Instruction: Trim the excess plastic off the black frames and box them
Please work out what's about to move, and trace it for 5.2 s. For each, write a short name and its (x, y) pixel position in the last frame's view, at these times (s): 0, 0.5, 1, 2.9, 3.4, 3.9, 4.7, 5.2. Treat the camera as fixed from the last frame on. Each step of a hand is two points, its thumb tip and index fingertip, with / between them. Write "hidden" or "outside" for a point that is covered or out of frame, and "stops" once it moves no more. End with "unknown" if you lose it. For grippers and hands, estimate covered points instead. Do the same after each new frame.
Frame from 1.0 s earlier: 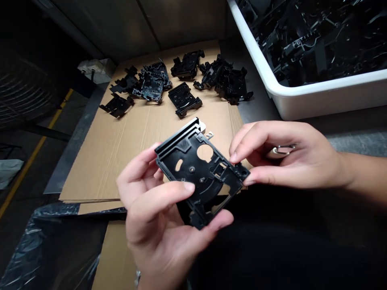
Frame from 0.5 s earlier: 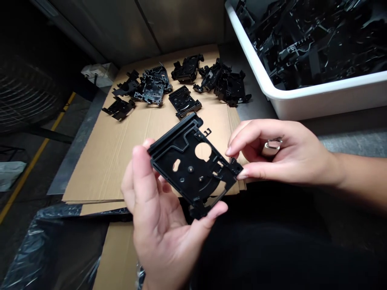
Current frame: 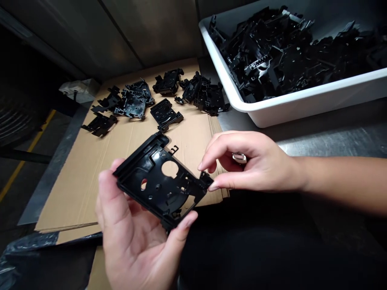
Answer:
black plastic frame: (162, 184) (162, 183) (162, 185) (120, 273) (157, 249) (137, 266) hidden hidden
black plastic frame: (166, 115) (166, 115) (166, 115) (166, 115) (166, 115) (166, 115) (158, 123) (174, 175)
small metal trimming knife: (239, 158) (239, 160) (240, 161) hidden hidden (218, 166) (220, 150) (212, 161)
left hand: (195, 211)/(105, 174) (192, 215)/(100, 177) (194, 216)/(103, 180) (121, 259)/(117, 259) (156, 248)/(151, 246) (97, 264)/(98, 265) (154, 125)/(136, 112) (179, 182)/(157, 159)

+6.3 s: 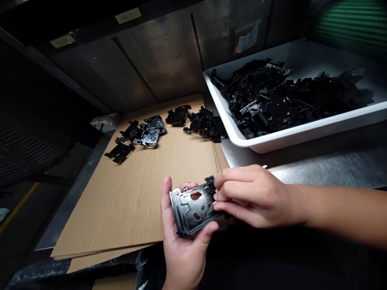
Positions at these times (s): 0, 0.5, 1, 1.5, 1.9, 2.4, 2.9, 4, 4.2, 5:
black plastic frame: (195, 208) (197, 210) (194, 214) (193, 193) (192, 211) (204, 239) (188, 213) (202, 203) (206, 201) (193, 213)
small metal trimming knife: (213, 206) (214, 210) (230, 185) (246, 186) (249, 191) (242, 190) (248, 202) (253, 185) (254, 187) (248, 205)
left hand: (212, 216)/(161, 182) (213, 221)/(164, 182) (197, 231)/(160, 187) (197, 266)/(161, 182) (207, 245)/(159, 188) outside/(169, 201) (203, 245)/(152, 188) (187, 215)/(197, 182) (192, 221)/(190, 180) (212, 256)/(147, 207)
right hand: (218, 209)/(224, 207) (220, 214)/(232, 217) (219, 204)/(208, 185) (217, 221)/(214, 200) (223, 237)/(217, 209) (231, 252)/(202, 195) (224, 243)/(212, 211) (224, 230)/(229, 201) (225, 233)/(228, 204) (223, 234)/(214, 213)

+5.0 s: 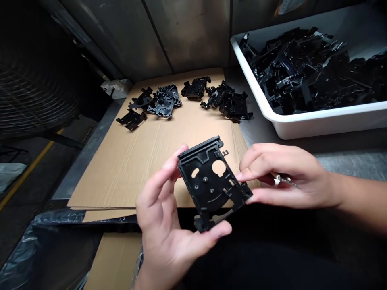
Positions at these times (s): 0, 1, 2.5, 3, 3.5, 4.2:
black plastic frame: (213, 183) (207, 171) (164, 193) (77, 287) (59, 254) (137, 179)
small metal trimming knife: (283, 180) (282, 165) (280, 187) (261, 170) (250, 160) (251, 169)
left hand: (231, 224)/(174, 163) (223, 205)/(168, 149) (177, 203)/(127, 172) (85, 271)/(65, 280) (48, 249)/(32, 237) (122, 185)/(107, 164)
right hand: (247, 205)/(239, 184) (246, 192)/(240, 174) (248, 201)/(246, 197) unknown

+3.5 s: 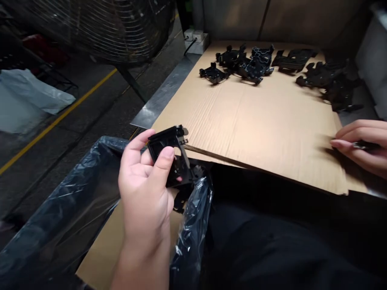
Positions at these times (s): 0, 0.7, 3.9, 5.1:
black plastic frame: (172, 156) (255, 116) hidden hidden
black plastic frame: (253, 68) (253, 68) (253, 68) (279, 163)
small metal trimming knife: (362, 146) (362, 155) (357, 157) (362, 133)
left hand: (173, 145)/(153, 132) (249, 114)/(238, 89) (164, 99)/(156, 84) (376, 132)/(323, 132)
right hand: (331, 146)/(341, 150) (339, 155)/(350, 160) (345, 153)/(357, 164) (352, 145)/(321, 121)

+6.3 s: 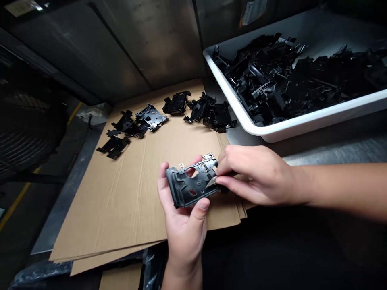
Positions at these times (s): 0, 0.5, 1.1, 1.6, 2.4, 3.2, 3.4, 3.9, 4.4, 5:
black plastic frame: (193, 181) (194, 185) (197, 186) (196, 183) (197, 187) (213, 242) (195, 231) (196, 214) (209, 193) (201, 205)
small metal trimming knife: (212, 181) (214, 185) (214, 187) (214, 185) (241, 172) (253, 186) (264, 185) (269, 192) (266, 176) (270, 197)
left hand: (205, 192)/(167, 163) (213, 197)/(170, 165) (214, 198)/(177, 164) (209, 197)/(171, 162) (219, 235)/(162, 169) outside/(174, 199) outside/(155, 197) (212, 261)/(166, 186) (185, 207)/(210, 184) (213, 262)/(166, 181)
right hand: (220, 183)/(219, 181) (222, 185)/(222, 185) (223, 189)/(223, 189) (223, 185)/(223, 187) (218, 214)/(220, 182) (241, 244)/(212, 201) (244, 239)/(218, 184) (240, 244)/(223, 210) (232, 221)/(230, 192) (240, 238)/(226, 213)

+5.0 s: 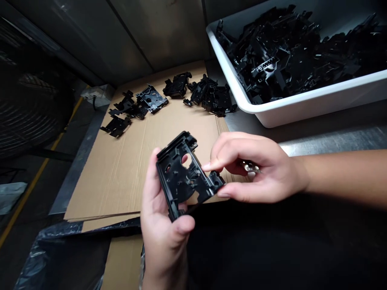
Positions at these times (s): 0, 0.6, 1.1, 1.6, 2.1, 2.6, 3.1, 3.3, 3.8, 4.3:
black plastic frame: (187, 174) (179, 190) (176, 189) (175, 189) (203, 174) (206, 172) (206, 173) (203, 176) (181, 189) (176, 188)
small metal trimming knife: (250, 167) (243, 174) (245, 173) (243, 174) (227, 162) (232, 158) (226, 157) (232, 157) (247, 157) (240, 161)
left hand: (191, 215)/(158, 153) (211, 238)/(161, 205) (217, 227)/(127, 184) (216, 225)/(123, 183) (237, 194)/(174, 165) (232, 186)/(190, 171) (236, 190)/(190, 173) (237, 190)/(179, 171) (235, 229)/(135, 179) (222, 224)/(135, 172)
right hand: (219, 201)/(208, 178) (218, 202)/(207, 187) (218, 198)/(206, 184) (220, 203)/(207, 185) (213, 191)/(187, 146) (216, 187)/(183, 146) (215, 187)/(185, 149) (215, 184)/(186, 149) (215, 185)/(205, 170) (217, 189)/(207, 178)

